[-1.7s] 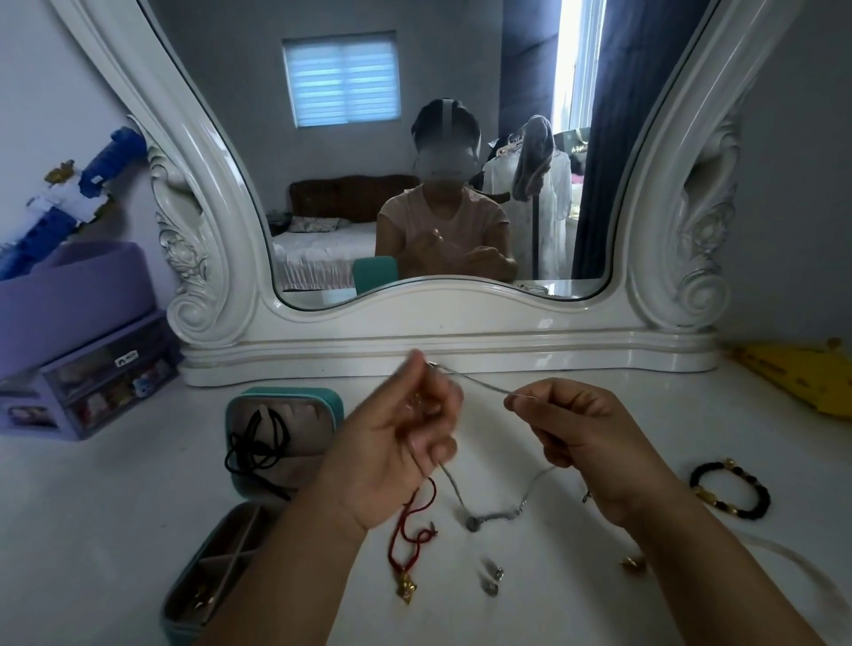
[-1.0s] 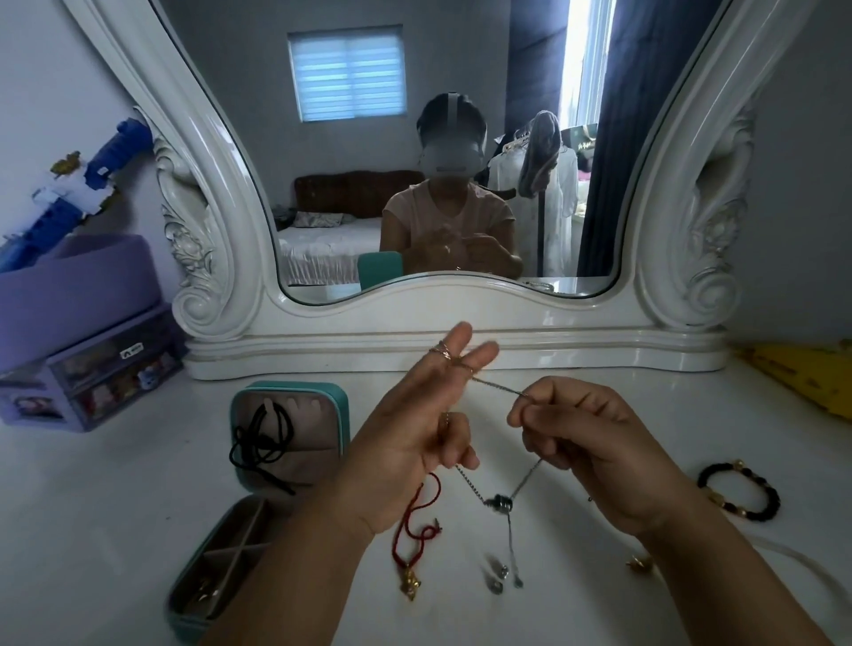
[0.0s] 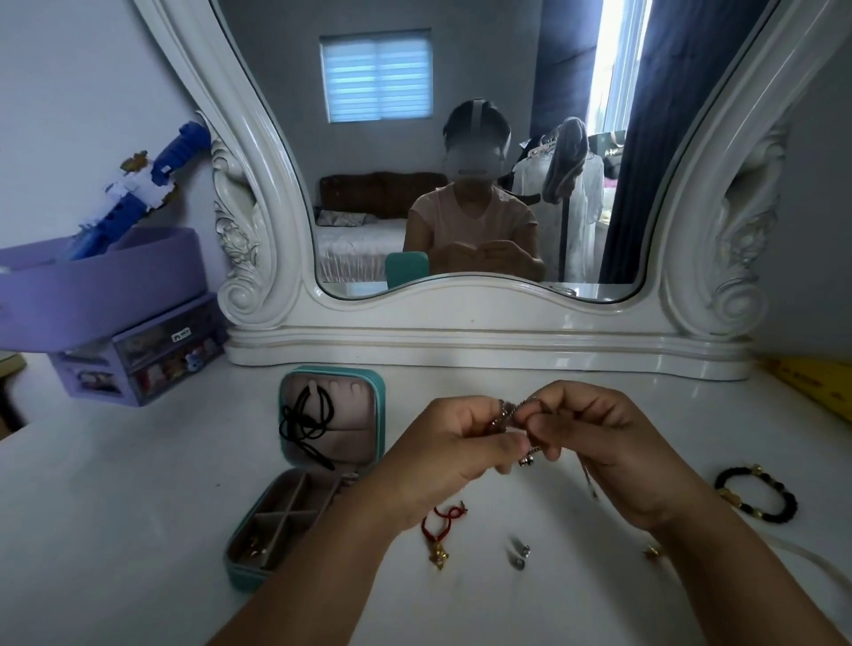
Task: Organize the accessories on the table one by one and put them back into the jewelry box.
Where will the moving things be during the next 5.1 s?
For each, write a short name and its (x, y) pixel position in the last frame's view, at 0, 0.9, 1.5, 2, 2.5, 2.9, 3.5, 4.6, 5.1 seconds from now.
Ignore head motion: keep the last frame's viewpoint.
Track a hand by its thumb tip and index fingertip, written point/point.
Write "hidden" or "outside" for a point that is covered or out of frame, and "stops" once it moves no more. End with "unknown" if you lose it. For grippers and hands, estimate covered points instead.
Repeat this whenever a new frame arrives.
silver chain necklace: (509, 424) (338, 468) (327, 455) (327, 430) (328, 425) (344, 416) (351, 409) hidden (344, 419)
teal jewelry box: (311, 473) (311, 473) (311, 473) (311, 473) (311, 473) (311, 473) (312, 483) (303, 501) (300, 503)
left hand: (526, 439)/(534, 439) (307, 462)/(331, 458) (311, 422)/(321, 425) (301, 412)/(317, 416) (300, 399)/(308, 411) (316, 412)/(313, 416) (321, 396)/(322, 408) (305, 386)/(305, 413) (310, 389)/(313, 412)
right hand: (530, 425)/(516, 423) (306, 466)/(303, 466) (300, 443)/(291, 451) (307, 425)/(316, 438) (300, 432)/(295, 408) (325, 416)/(316, 432) (336, 394)/(331, 411) (332, 391)/(335, 417) (334, 391)/(335, 417)

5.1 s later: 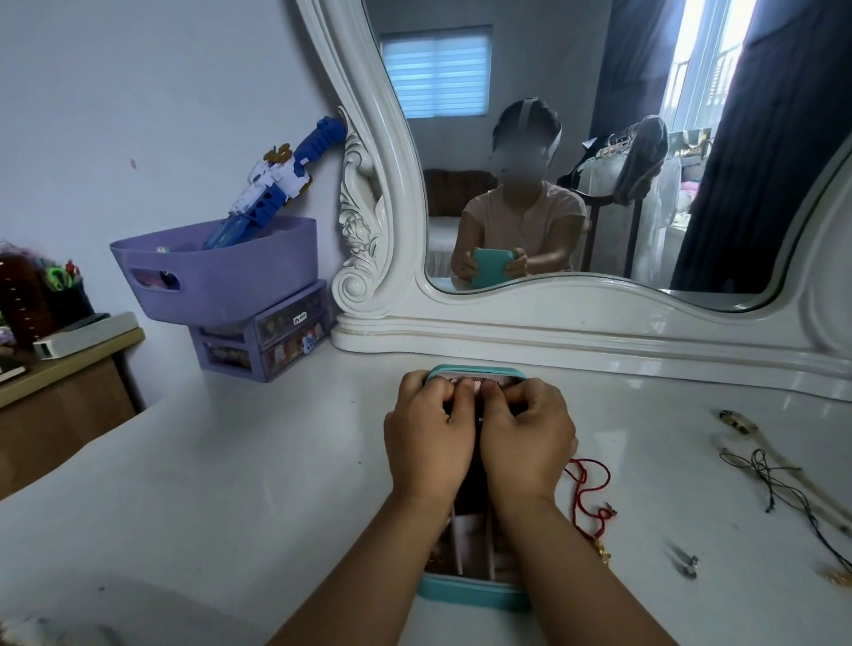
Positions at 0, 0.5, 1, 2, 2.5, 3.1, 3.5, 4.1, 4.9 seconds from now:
silver chain necklace: (478, 410) (477, 424) (498, 417) stops
teal jewelry box: (474, 486) (476, 483) (476, 482) (471, 476) (492, 471) (507, 476) stops
dark cord necklace with gold pendant: (776, 490) (776, 490) (776, 490) (776, 490) (776, 490) (776, 490) (774, 492) (682, 463) (508, 422)
left hand: (466, 378)/(464, 400) (473, 399)/(463, 424) (470, 449)/(462, 417) (454, 407)/(463, 408) (474, 418)/(476, 392) (577, 478)/(547, 445) (693, 512)/(675, 513) (680, 477)/(678, 425) (472, 383)/(487, 405)
right hand: (490, 382)/(495, 407) (480, 405)/(490, 422) (495, 466)/(484, 429) (642, 419)/(620, 407) (748, 506)/(737, 497) outside/(850, 504) (849, 580)/(832, 572) (740, 359)/(731, 356) (541, 430)/(526, 426)

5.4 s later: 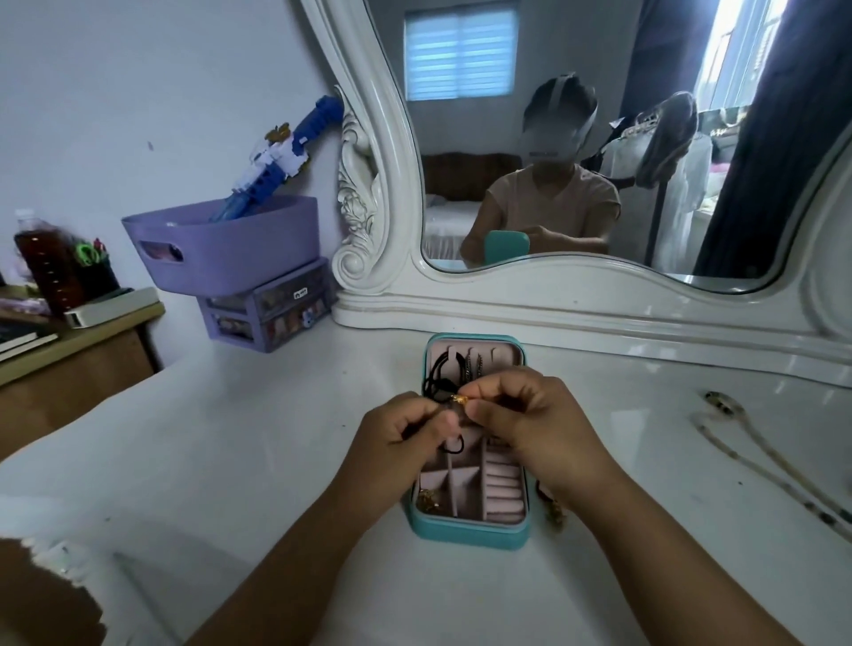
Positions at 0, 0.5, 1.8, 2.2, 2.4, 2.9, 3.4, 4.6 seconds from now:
dark cord necklace with gold pendant: (455, 401) (431, 433) (475, 441) (466, 448) (465, 448) hidden hidden hidden
pale beaded necklace: (772, 466) (772, 466) (772, 466) (772, 466) (772, 466) (772, 466) (772, 466) (788, 477)
left hand: (455, 413)/(455, 434) (429, 386)/(429, 425) (469, 448)/(464, 461) (458, 434)/(472, 435) (462, 447)/(468, 418) (468, 450)/(482, 453) (471, 453)/(475, 460) (777, 490)/(767, 506)
right hand: (467, 403)/(458, 395) (489, 448)/(475, 445) (505, 435)/(480, 430) (513, 426)/(492, 422) (531, 404)/(515, 398) (627, 340)/(619, 326) (743, 364)/(736, 347) (811, 505)/(836, 508)

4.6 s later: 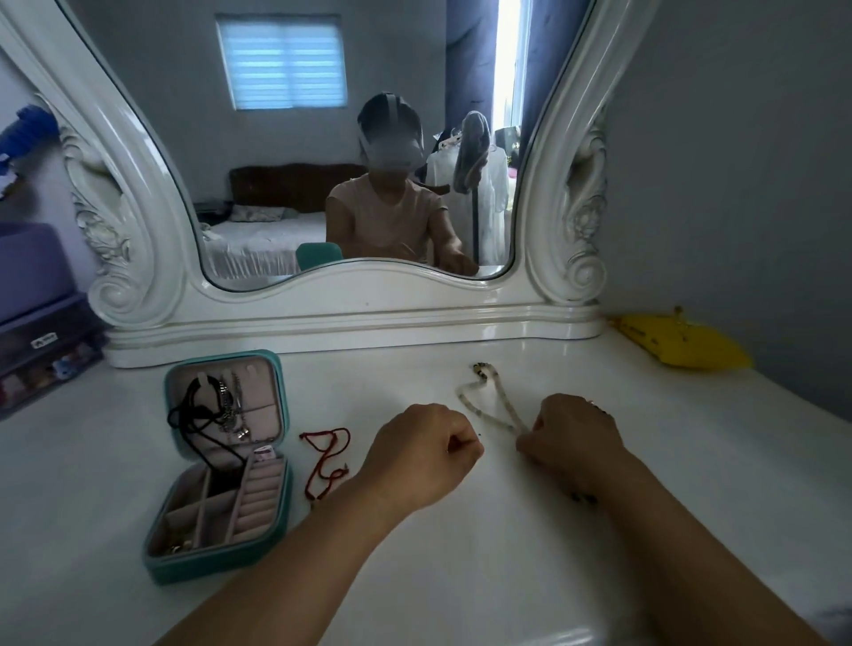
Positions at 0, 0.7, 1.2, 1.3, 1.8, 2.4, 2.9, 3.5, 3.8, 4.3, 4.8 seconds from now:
pale beaded necklace: (513, 420) (503, 419) (462, 418) (457, 416) (435, 410) (430, 402) (431, 374) (445, 382) (423, 404) (305, 414) (192, 462)
left hand: (479, 435)/(477, 449) (456, 348)/(464, 361) (426, 374)/(424, 330) (446, 403)/(442, 342) (434, 358)/(427, 312) (436, 360)/(434, 318) (395, 325)/(427, 305) (457, 364)/(470, 371) (447, 395)/(480, 346) (322, 424)/(334, 419) (181, 465)/(178, 469)
right hand: (521, 437)/(537, 435) (470, 311)/(455, 301) (458, 382)/(457, 388) (455, 381)/(445, 383) (448, 387)/(446, 390) (449, 391)/(452, 398) (454, 378)/(463, 384) (465, 353)/(458, 367) (427, 409)/(406, 369) (325, 416)/(293, 399) (206, 450)/(205, 457)

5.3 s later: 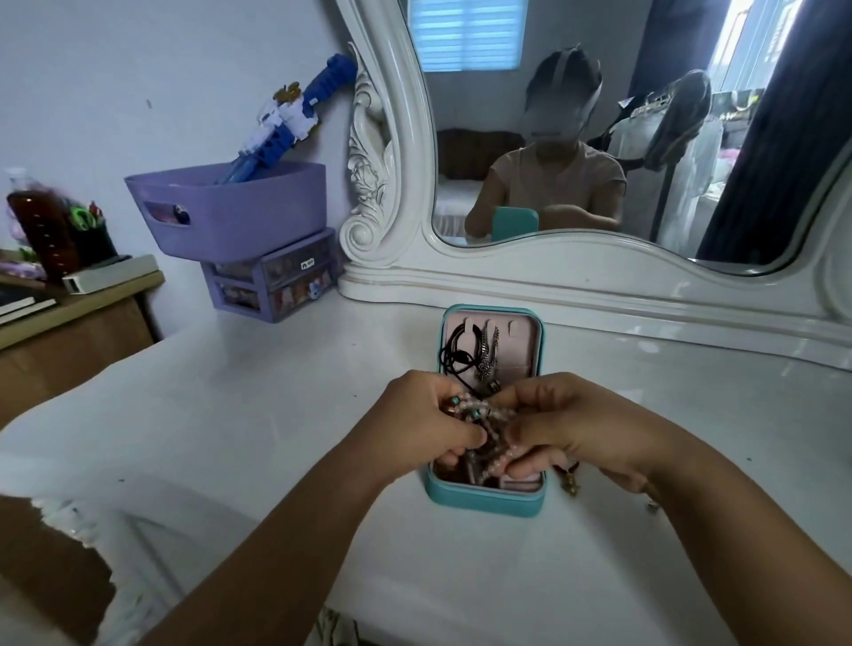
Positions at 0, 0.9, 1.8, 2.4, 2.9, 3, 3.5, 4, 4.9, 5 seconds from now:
pale beaded necklace: (482, 429) (476, 451) (497, 442) (492, 444) (492, 452) (494, 454) (502, 453) (498, 451) (481, 459) (479, 455)
left hand: (481, 440)/(480, 412) (470, 449)/(488, 435) (525, 462)/(516, 457) (503, 469)/(504, 464) (482, 465)/(503, 453) (487, 466)/(503, 455) (516, 470)/(512, 473) (500, 472)/(505, 466) (492, 437)/(511, 423) (501, 412)/(518, 409)
right hand: (501, 447)/(474, 430) (487, 466)/(479, 474) (571, 421)/(565, 416) (557, 436)/(553, 438) (535, 462)/(536, 463) (535, 461)/(537, 463) (535, 461)/(538, 467) (535, 461)/(538, 467) (540, 454)/(540, 459) (550, 442)/(554, 451)

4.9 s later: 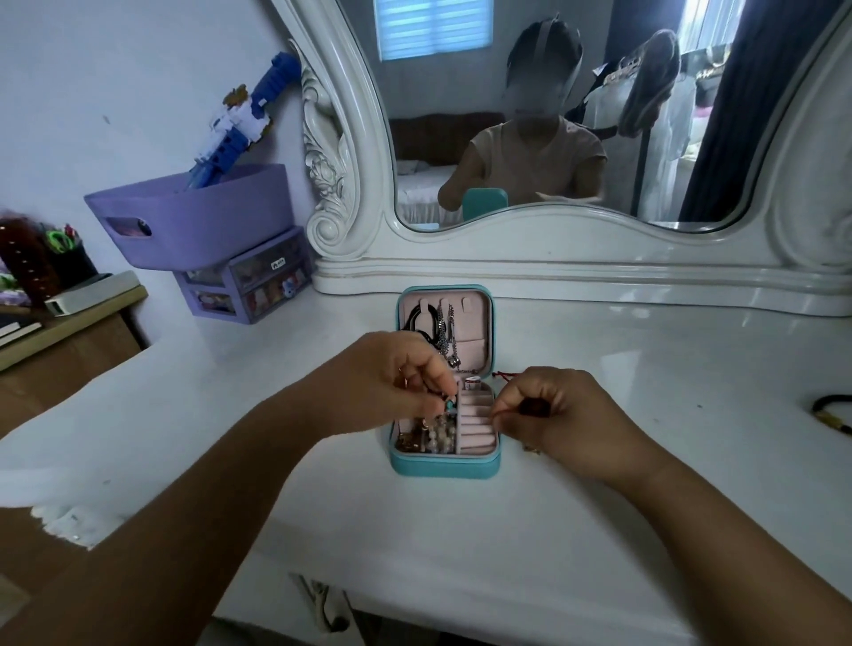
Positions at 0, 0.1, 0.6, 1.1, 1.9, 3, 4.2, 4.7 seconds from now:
black and gold bead bracelet: (835, 414) (835, 414) (835, 414) (824, 413) (571, 378) (411, 379) (423, 403) hidden
left hand: (444, 408)/(458, 392) (452, 384)/(465, 378) (695, 417)/(707, 420) (679, 429)/(687, 434) (583, 349)/(573, 381) (412, 390)/(400, 398) (412, 396)/(424, 396) (473, 436)/(471, 425)
right hand: (494, 420)/(492, 423) (501, 407)/(502, 415) (691, 421)/(704, 436) outside (593, 363)/(585, 356) (407, 385)/(394, 356) (436, 348)/(423, 343) (490, 316)/(479, 312)

